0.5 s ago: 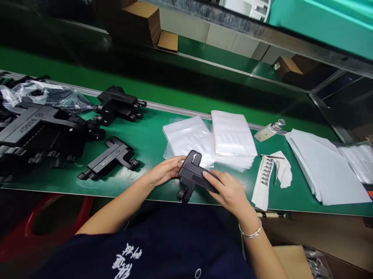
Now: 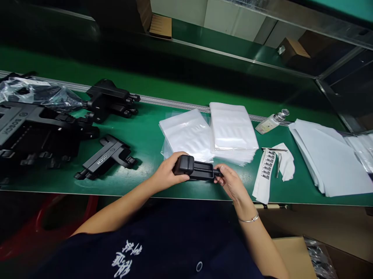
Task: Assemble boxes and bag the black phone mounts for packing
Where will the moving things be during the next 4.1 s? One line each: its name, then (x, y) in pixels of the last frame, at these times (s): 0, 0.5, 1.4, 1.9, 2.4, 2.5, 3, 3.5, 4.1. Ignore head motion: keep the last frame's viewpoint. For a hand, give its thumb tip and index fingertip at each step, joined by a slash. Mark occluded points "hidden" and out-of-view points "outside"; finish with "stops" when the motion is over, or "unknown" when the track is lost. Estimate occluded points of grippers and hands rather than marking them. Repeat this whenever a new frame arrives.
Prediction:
black phone mount: (195, 168) (200, 171) (199, 171) (195, 164) (200, 163) (201, 162) (200, 161) (199, 160) (194, 160)
left hand: (191, 174)/(187, 156) (191, 171)/(192, 154) (186, 167)/(187, 154) (185, 162)/(182, 150) (191, 154)/(191, 149) (191, 153)/(190, 148) (192, 151)/(192, 147) (190, 150)/(192, 146) (187, 149)/(189, 147)
right hand: (220, 165)/(214, 170) (226, 179)/(224, 168) (224, 181)/(218, 173) (231, 165)/(220, 161) (225, 161)/(221, 163) (226, 160)/(221, 161) (224, 163)/(222, 162) (226, 162)/(222, 160) (222, 163)/(221, 160)

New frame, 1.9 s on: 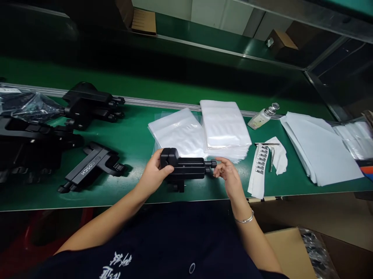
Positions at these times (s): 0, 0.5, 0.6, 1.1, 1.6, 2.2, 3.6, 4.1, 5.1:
black phone mount: (184, 167) (193, 165) (194, 163) (194, 163) (193, 161) (189, 161) (209, 172) (213, 171) (194, 168)
left hand: (175, 165)/(172, 152) (180, 157)/(181, 150) (180, 156)/(181, 149) (181, 153)/(183, 148) (179, 152)/(182, 147) (175, 151)/(179, 148) (200, 172)/(206, 145) (196, 190)/(202, 154) (176, 157)/(188, 161)
right hand: (223, 164)/(212, 161) (217, 160)/(214, 162) (218, 159)/(214, 160) (217, 162)/(215, 160) (218, 161)/(215, 158) (214, 163)/(213, 159) (214, 183)/(215, 166) (226, 176)/(222, 161) (211, 168)/(211, 161)

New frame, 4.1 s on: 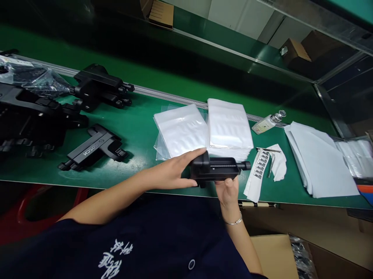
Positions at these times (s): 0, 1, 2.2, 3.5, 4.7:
black phone mount: (214, 168) (196, 163) (191, 151) (192, 155) (190, 162)
barcode label sheet: (257, 174) (257, 174) (262, 186) (261, 174) (259, 170)
small barcode sticker: hidden hidden hidden (236, 180) (195, 163)
left hand: (195, 184)/(206, 150) (179, 150)/(190, 156) (217, 165)/(215, 159) (238, 182)/(243, 170) (188, 159)/(195, 150)
right hand: (226, 175)/(223, 160) (213, 164)/(213, 158) (261, 202)/(265, 192) (261, 177)/(271, 172) (200, 159)/(201, 165)

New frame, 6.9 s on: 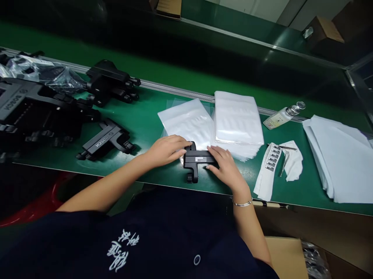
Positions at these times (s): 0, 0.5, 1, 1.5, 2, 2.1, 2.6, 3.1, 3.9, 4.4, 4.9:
black phone mount: (198, 159) (250, 159) (232, 154) (217, 156) (212, 154) (211, 153) (228, 157) (234, 158) (230, 186) (204, 154) (197, 143)
clear plastic bag: (186, 123) (186, 123) (184, 134) (182, 133) (180, 131) (180, 132) (182, 134) (183, 135) (184, 137) (178, 150) (181, 146)
small barcode sticker: (199, 159) (217, 158) (236, 157) (219, 162) (214, 161) (216, 160) hidden hidden hidden hidden (207, 144)
left hand: (186, 150)/(193, 147) (199, 173)/(203, 157) (189, 163)/(193, 158) (177, 161)/(183, 152) (177, 160)/(172, 163) (175, 156)/(171, 162) (191, 162)/(187, 164) (188, 153)/(186, 156) (191, 156)/(190, 159) (192, 162)/(192, 166) (216, 174)/(226, 177)
right hand: (208, 163)/(207, 147) (256, 171)/(260, 161) (238, 168)/(250, 156) (227, 172)/(237, 162) (224, 171)/(232, 161) (224, 171)/(235, 156) (241, 164)/(238, 156) (246, 165)/(239, 158) (226, 175)/(220, 165) (212, 164)/(219, 153) (216, 159)/(220, 147)

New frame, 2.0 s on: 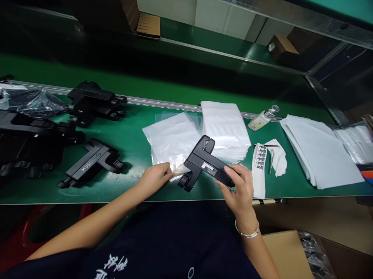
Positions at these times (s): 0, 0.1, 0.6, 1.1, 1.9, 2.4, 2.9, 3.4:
black phone mount: (205, 164) (205, 163) (219, 164) (223, 163) (229, 191) (202, 164) (194, 154) (180, 156)
clear plastic bag: (172, 143) (172, 144) (175, 146) (176, 148) (174, 149) (169, 163) (172, 159) (207, 183)
small barcode sticker: (209, 169) (209, 168) hidden hidden hidden hidden (200, 153) hidden
left hand: (172, 172)/(167, 176) (170, 170)/(166, 176) (186, 173)/(182, 176) (182, 165)/(181, 168) (186, 167)/(185, 170) (187, 174)/(188, 177) (212, 181)/(221, 183) (202, 193)/(217, 185)
right hand: (218, 178)/(225, 168) (219, 177)/(226, 163) (233, 168)/(229, 161) (238, 169)/(230, 163) (221, 181)/(215, 172) (207, 172)/(212, 161) (210, 166)/(212, 155) (195, 185)/(186, 173)

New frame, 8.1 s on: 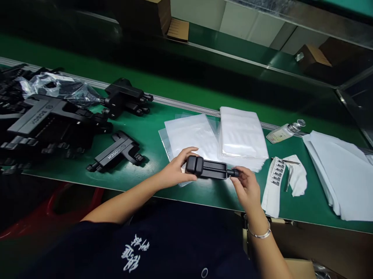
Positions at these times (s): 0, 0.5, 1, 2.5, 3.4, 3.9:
black phone mount: (207, 168) (206, 171) (201, 175) (208, 166) (199, 153) (219, 169)
left hand: (198, 178)/(198, 151) (195, 180)/(201, 160) (195, 183)/(193, 160) (199, 157)/(198, 148) (183, 135)/(191, 140) (207, 161)/(209, 144)
right hand: (232, 178)/(234, 168) (232, 177)/(234, 169) (231, 174)/(225, 171) (231, 168)/(228, 171) (207, 189)/(203, 177) (236, 169)/(234, 158)

